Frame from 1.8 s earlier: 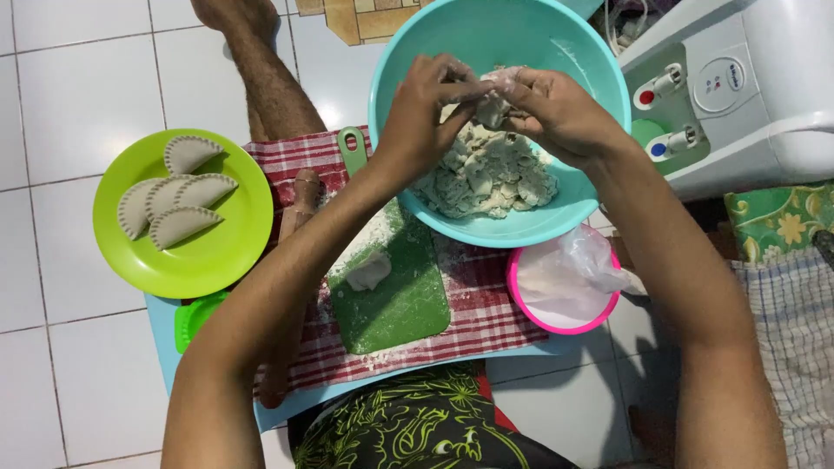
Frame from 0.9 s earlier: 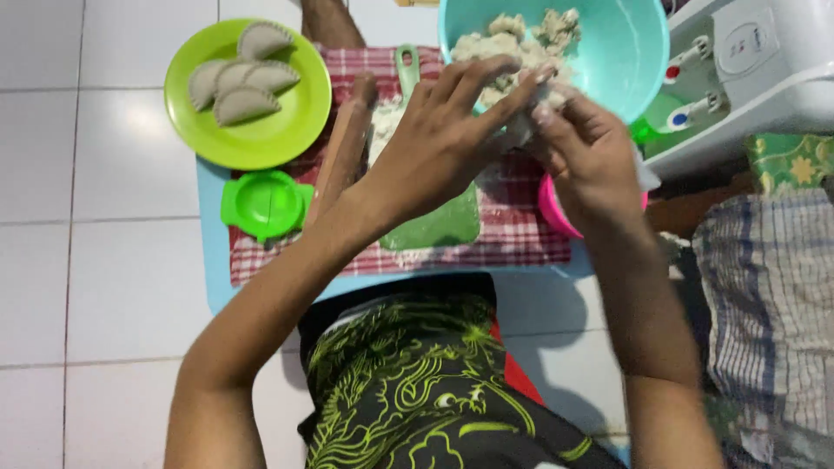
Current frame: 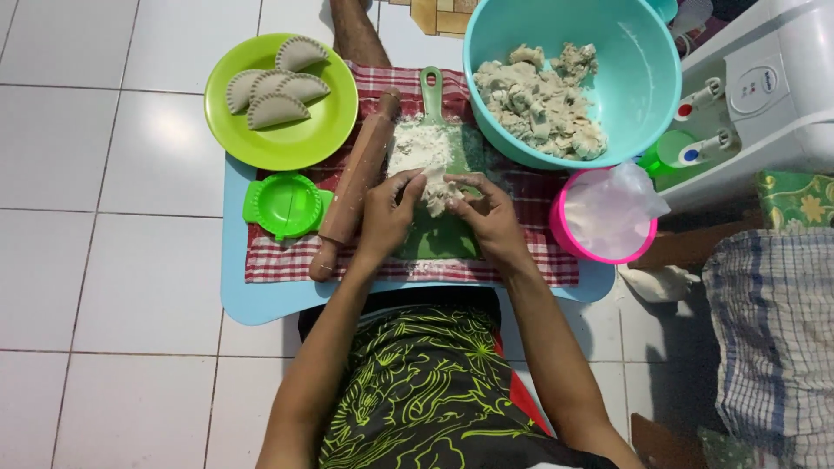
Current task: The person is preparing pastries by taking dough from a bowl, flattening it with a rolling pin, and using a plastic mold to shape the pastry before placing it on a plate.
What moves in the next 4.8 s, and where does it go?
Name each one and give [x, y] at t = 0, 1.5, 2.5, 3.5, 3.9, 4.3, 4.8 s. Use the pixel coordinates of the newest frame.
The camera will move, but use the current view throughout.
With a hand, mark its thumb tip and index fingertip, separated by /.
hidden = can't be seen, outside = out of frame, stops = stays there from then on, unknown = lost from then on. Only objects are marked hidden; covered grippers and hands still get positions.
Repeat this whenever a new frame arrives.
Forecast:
lump of pale dough: [439, 190] [424, 193] [426, 185] [416, 180] [415, 171] stops
left hand: [421, 180]/[427, 174] [398, 186]/[417, 180] [421, 196]/[411, 187] [431, 182]/[412, 186] [423, 187]/[418, 176] [430, 176]/[421, 163] [429, 178]/[424, 170]
right hand: [443, 204]/[447, 175] [436, 187]/[434, 171] [442, 176]/[439, 152] [455, 163]/[427, 167] [429, 170]/[421, 153] [430, 171]/[425, 158] [424, 182]/[422, 171]

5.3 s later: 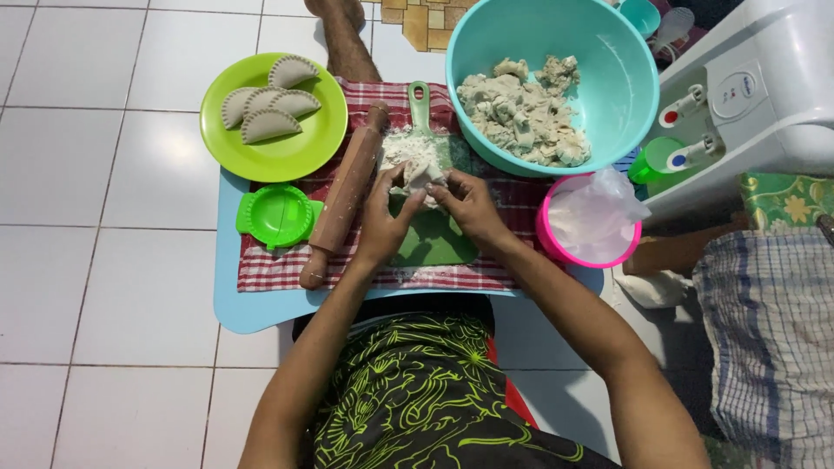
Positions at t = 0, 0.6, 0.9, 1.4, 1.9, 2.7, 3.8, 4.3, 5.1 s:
lump of pale dough: [422, 181] [423, 196] [431, 185] [433, 181] [429, 181] [422, 184] [419, 181] [420, 178] [404, 182]
left hand: [425, 194]/[411, 163] [423, 186]/[417, 180] [428, 205]/[433, 174] [436, 206]/[428, 159] [433, 200]/[419, 170] [420, 198]/[407, 189] [412, 192]/[402, 176] [407, 179]/[400, 190] [383, 175]/[401, 175]
right hand: [419, 183]/[428, 194] [437, 189]/[424, 186] [452, 167]/[430, 176] [438, 170]/[423, 166] [438, 174]/[431, 174] [429, 180]/[418, 170] [438, 162]/[423, 167] [441, 172]/[418, 153] [408, 207]/[401, 162]

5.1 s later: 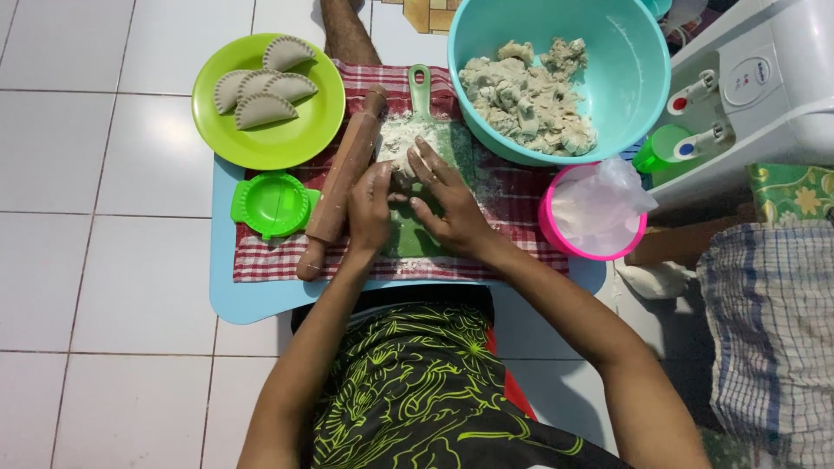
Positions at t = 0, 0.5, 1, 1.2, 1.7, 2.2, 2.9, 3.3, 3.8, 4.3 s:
lump of pale dough: [407, 172] [424, 178] [426, 182] [420, 179] [421, 188] [417, 179] [416, 174] [423, 169] [441, 155] [431, 176]
left hand: [385, 164]/[404, 164] [395, 170]/[399, 144] [414, 177]/[410, 157] [423, 185]/[415, 159] [437, 198]/[428, 173] [417, 169]/[413, 175] [413, 169]/[409, 164] [408, 169]/[406, 166] [422, 192]/[414, 150] [427, 187]/[419, 175]
right hand: [410, 198]/[404, 151] [412, 190]/[419, 146] [419, 186]/[417, 174] [423, 179]/[422, 173] [443, 169]/[424, 139] [413, 192]/[415, 160] [436, 170]/[427, 166] [420, 190]/[427, 153] [446, 163]/[447, 138] [420, 180]/[437, 187]

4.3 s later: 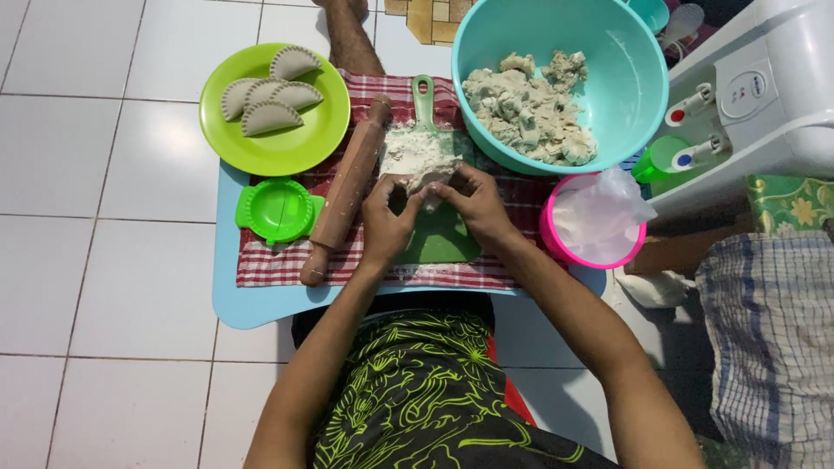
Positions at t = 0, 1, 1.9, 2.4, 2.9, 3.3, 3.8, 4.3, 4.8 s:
lump of pale dough: [431, 182] [432, 189] [420, 173] [425, 181] [425, 175] [421, 176] [410, 179] [409, 172] [416, 169]
left hand: [427, 193]/[420, 182] [419, 188]/[416, 180] [414, 176]/[410, 178] [420, 178]/[412, 165] [416, 177]/[411, 183] [409, 169]/[409, 182] [381, 162]/[399, 174] [401, 175]/[392, 145] [427, 178]/[400, 147]
right hand: [421, 187]/[437, 194] [428, 189]/[429, 184] [419, 176]/[423, 171] [428, 172]/[425, 165] [429, 169]/[424, 159] [435, 167]/[426, 155] [439, 177]/[418, 154] [423, 191]/[417, 156] [426, 183]/[422, 144]

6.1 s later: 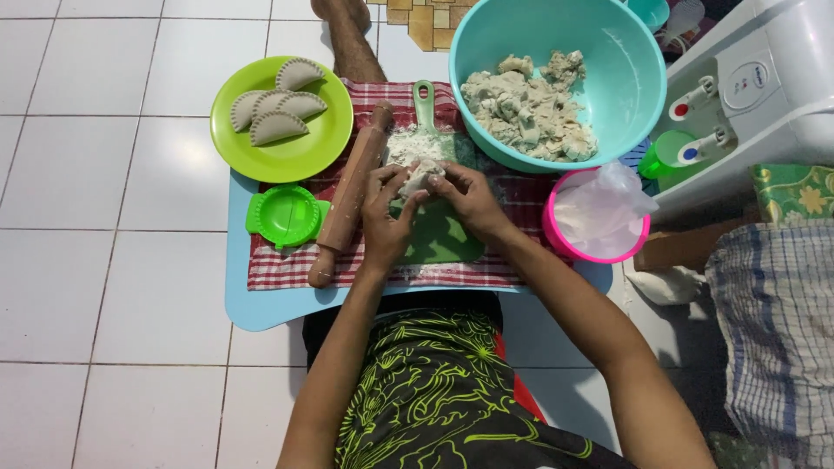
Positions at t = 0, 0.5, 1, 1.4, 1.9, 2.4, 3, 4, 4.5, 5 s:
lump of pale dough: [420, 179] [417, 177] [416, 182] [425, 180] [422, 178] [426, 188] [425, 197] [409, 190] [428, 175] [422, 179]
left hand: [430, 191]/[418, 166] [414, 184]/[381, 148] [395, 181]/[415, 178] [413, 186]/[417, 184] [430, 190]/[382, 151] [427, 192]/[422, 173] [435, 209]/[437, 182] [408, 186]/[409, 185] [428, 195]/[407, 165] [431, 199]/[409, 186]
right hand: [429, 178]/[417, 176] [427, 177]/[418, 173] [433, 183]/[421, 170] [441, 167]/[435, 149] [433, 181]/[426, 159] [426, 206]/[417, 197] [422, 220]/[421, 217] [412, 213]/[406, 159] [427, 180]/[427, 174] [430, 185]/[431, 185]

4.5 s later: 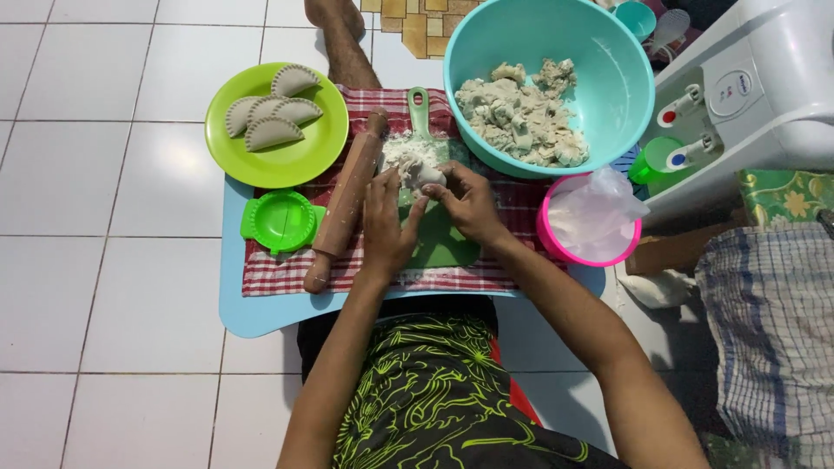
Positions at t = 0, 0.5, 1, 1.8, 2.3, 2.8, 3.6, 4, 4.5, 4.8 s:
lump of pale dough: [425, 179] [419, 183] [420, 186] [405, 183] [405, 181] [422, 177] [429, 191] [423, 180] [431, 158] [429, 159]
left hand: [425, 198]/[405, 169] [428, 202]/[406, 189] [431, 201]/[404, 160] [414, 190]/[400, 172] [391, 190]/[399, 171] [416, 191]/[383, 156] [432, 203]/[421, 185] [426, 185]/[416, 172] [438, 164]/[425, 130] [432, 160]/[422, 135]
right hand: [425, 184]/[424, 178] [427, 189]/[428, 189] [424, 190]/[424, 194] [426, 190]/[418, 167] [423, 190]/[416, 175] [441, 179]/[437, 167] [432, 184]/[427, 174] [434, 172]/[431, 160] [447, 159]/[447, 146] [447, 158]/[444, 148]

